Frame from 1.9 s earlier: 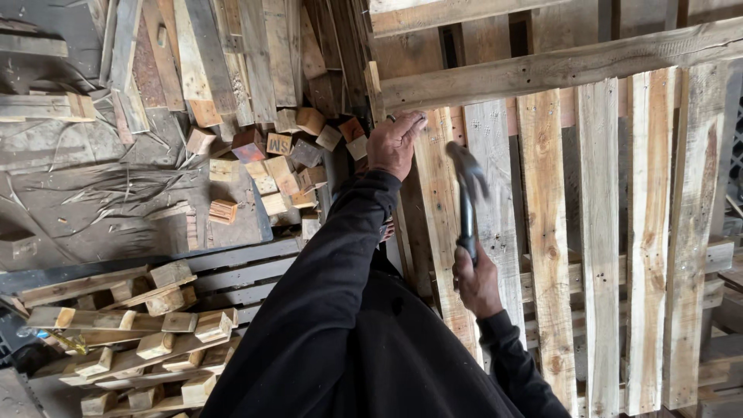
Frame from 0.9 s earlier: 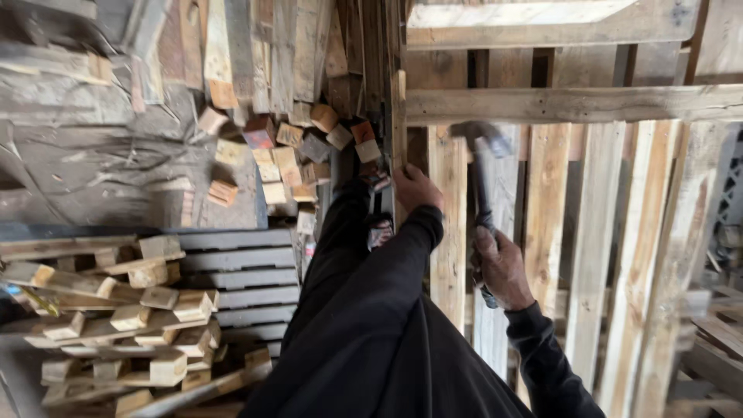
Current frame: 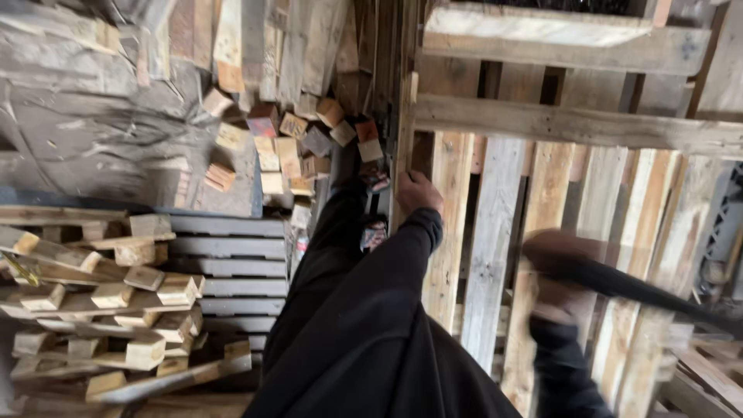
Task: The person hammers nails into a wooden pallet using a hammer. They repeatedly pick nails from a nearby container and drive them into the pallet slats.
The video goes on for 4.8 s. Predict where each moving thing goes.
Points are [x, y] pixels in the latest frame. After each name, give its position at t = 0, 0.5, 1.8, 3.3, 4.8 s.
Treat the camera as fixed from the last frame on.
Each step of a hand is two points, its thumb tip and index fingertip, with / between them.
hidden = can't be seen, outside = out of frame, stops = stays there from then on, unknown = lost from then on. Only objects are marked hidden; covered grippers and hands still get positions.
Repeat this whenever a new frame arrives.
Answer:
claw hammer with dark handle: [644, 293] [679, 316] [480, 252] outside [557, 386]
left hand: [410, 164]/[413, 173] [410, 163]/[411, 167] [415, 170]/[401, 181] [471, 325]/[470, 324] [502, 234]/[502, 243]
right hand: [556, 246]/[562, 221] [618, 269]/[609, 237] [463, 297]/[461, 305] [382, 397]/[372, 391] [500, 308]/[508, 304]

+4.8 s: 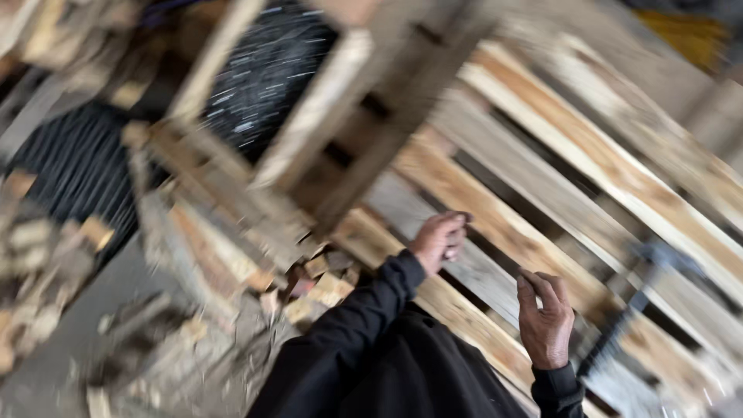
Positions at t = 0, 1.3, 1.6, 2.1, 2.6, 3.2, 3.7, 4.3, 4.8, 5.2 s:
bunch of steel nails: hidden [248, 153] [233, 143] [256, 125] [250, 132] [249, 113] [248, 95] [249, 112] [384, 108] [499, 210]
left hand: [460, 218]/[468, 225] [225, 144]/[236, 146] [208, 135]/[228, 130] [230, 112]/[245, 112] [222, 121]/[240, 119] [211, 3]/[252, 34] [210, 77]/[247, 80] [210, 101]/[237, 98] [353, 78]/[376, 86] [486, 162]/[501, 179]
right hand: [516, 282]/[520, 271] [263, 126]/[259, 119] [281, 107]/[287, 108] [239, 99]/[231, 94] [244, 93]/[242, 84] [286, 57]/[294, 59] [280, 48]/[278, 39] [284, 58]/[293, 56] [410, 124]/[410, 124] [522, 254]/[517, 258]

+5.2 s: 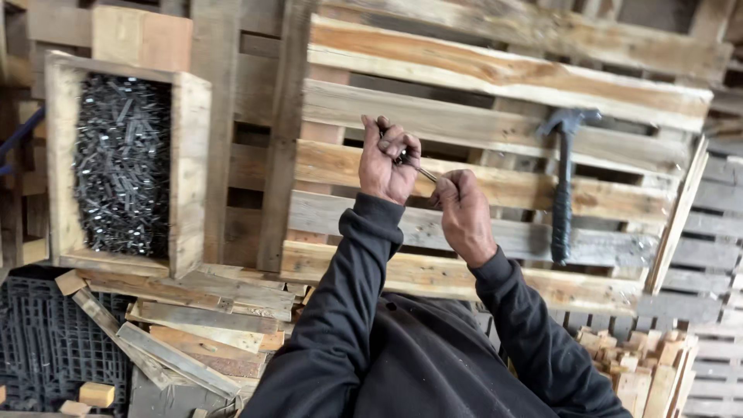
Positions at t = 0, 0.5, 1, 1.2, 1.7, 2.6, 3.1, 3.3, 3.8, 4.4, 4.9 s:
claw hammer with dark handle: [564, 180] [564, 180] [564, 180] [558, 172] [569, 170] [665, 115] [732, 92] outside outside [684, 125] [586, 63]
bunch of steel nails: [401, 153] [518, 191] [531, 197] [507, 166] [503, 72] [511, 76] [486, 36] [483, 36] [479, 38] [479, 41] [473, 63]
left hand: [362, 117]/[383, 125] [509, 163]/[528, 165] [525, 166]/[531, 170] [496, 142]/[503, 145] [524, 69]/[519, 66] [527, 74]/[525, 67] [498, 23]/[488, 30] [495, 27]/[484, 30] [488, 27]/[484, 29] [492, 28]/[484, 33] [473, 37]/[479, 40]
right hand: [441, 181]/[441, 186] [538, 180]/[532, 189] [550, 180]/[543, 183] [546, 210]/[572, 197] [558, 213]/[554, 215] [628, 178]/[603, 179] [689, 176]/[659, 159] outside outside [637, 175]/[630, 175] [633, 106]/[652, 85]

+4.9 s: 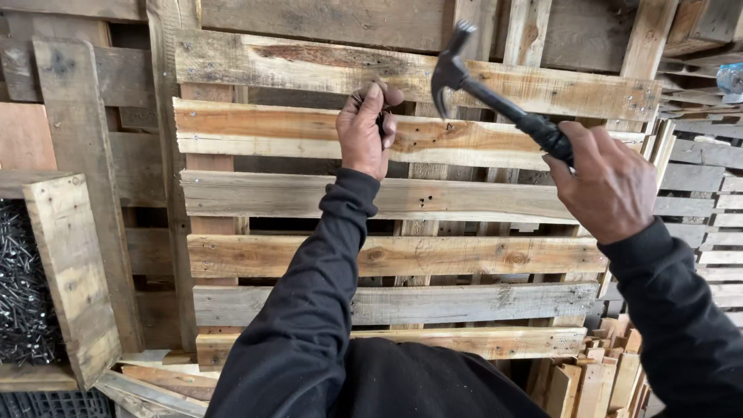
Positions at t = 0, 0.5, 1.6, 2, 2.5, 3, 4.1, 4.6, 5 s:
claw hammer with dark handle: [505, 107] [502, 127] [479, 175] [480, 208] [489, 218] [469, 219] [484, 190] [483, 192] [723, 279]
bunch of steel nails: [378, 116] [373, 107] [362, 102] [367, 101] [415, 140] [413, 126] [387, 92] [383, 88] [385, 83]
left hand: [374, 88]/[382, 90] [390, 92]/[385, 100] [378, 95]/[374, 98] [381, 90]/[373, 99] [419, 118]/[423, 124] [433, 125]/[430, 117] [394, 76]/[391, 81] stops
right hand: [554, 159]/[571, 138] [561, 170]/[571, 146] [482, 229]/[503, 231] [487, 251]/[463, 258] [488, 251]/[464, 252] [464, 250]/[453, 254] [492, 233]/[491, 228] [485, 227]/[478, 236] [693, 280]/[670, 250]

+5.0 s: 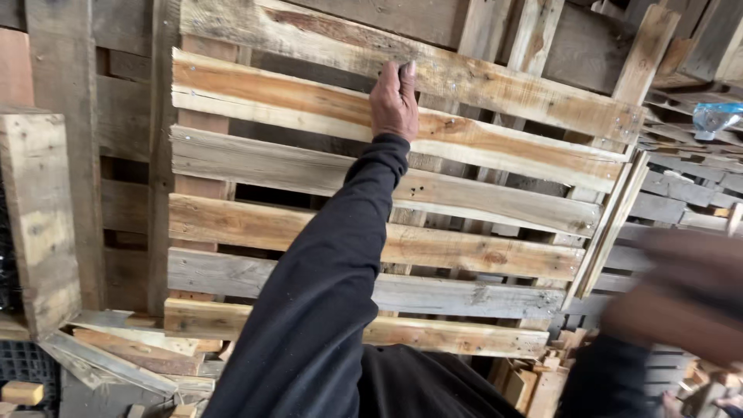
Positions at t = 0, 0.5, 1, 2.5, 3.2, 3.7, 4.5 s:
claw hammer with dark handle: [697, 296] [647, 287] [489, 199] [444, 207] [444, 207] [446, 208] [462, 198]
bunch of steel nails: [403, 74] [401, 74] [379, 85] [374, 219] [412, 235] [411, 217] [411, 194]
left hand: [412, 63]/[405, 74] [408, 68]/[405, 72] [404, 85]/[398, 92] [371, 200]/[391, 195] [407, 207]/[421, 215] [411, 195]/[421, 195] [410, 167]/[425, 167]
right hand: [671, 295]/[654, 265] [584, 252]/[567, 242] [468, 228]/[465, 233] [433, 240]/[430, 249] [437, 237]/[429, 238] [438, 237]/[432, 243] [450, 224]/[444, 236]

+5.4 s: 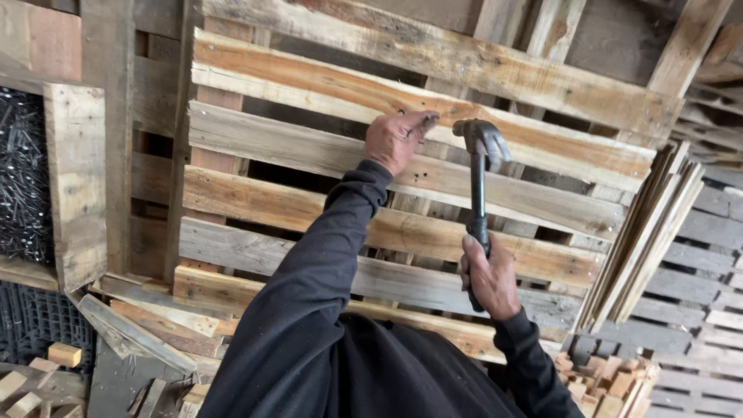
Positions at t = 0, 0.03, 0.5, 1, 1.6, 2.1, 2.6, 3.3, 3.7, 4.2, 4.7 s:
claw hammer with dark handle: [478, 203] [481, 201] [508, 189] [613, 228] [700, 236] [541, 204] [480, 227] [452, 259] [455, 248] [522, 235] [558, 246]
bunch of steel nails: [412, 128] [415, 126] [419, 123] [378, 110] [362, 102] [380, 109] [373, 178] [405, 153] [404, 162] [384, 123] [384, 120]
left hand: [434, 125]/[434, 114] [434, 125]/[434, 115] [437, 126]/[437, 110] [385, 94]/[382, 96] [366, 94]/[364, 92] [365, 91]/[381, 102] [366, 150]/[370, 145] [424, 158]/[420, 155] [419, 166]/[421, 160] [396, 109]/[390, 111] [391, 116]/[390, 109]
right hand: [466, 241]/[465, 244] [468, 242]/[466, 244] [495, 236]/[487, 237] [617, 239]/[594, 228] [731, 245]/[684, 237] [510, 234]/[510, 231] [462, 259]/[459, 261] [437, 289]/[431, 296] [440, 287]/[435, 293] [481, 280]/[470, 281] [486, 294]/[481, 282]

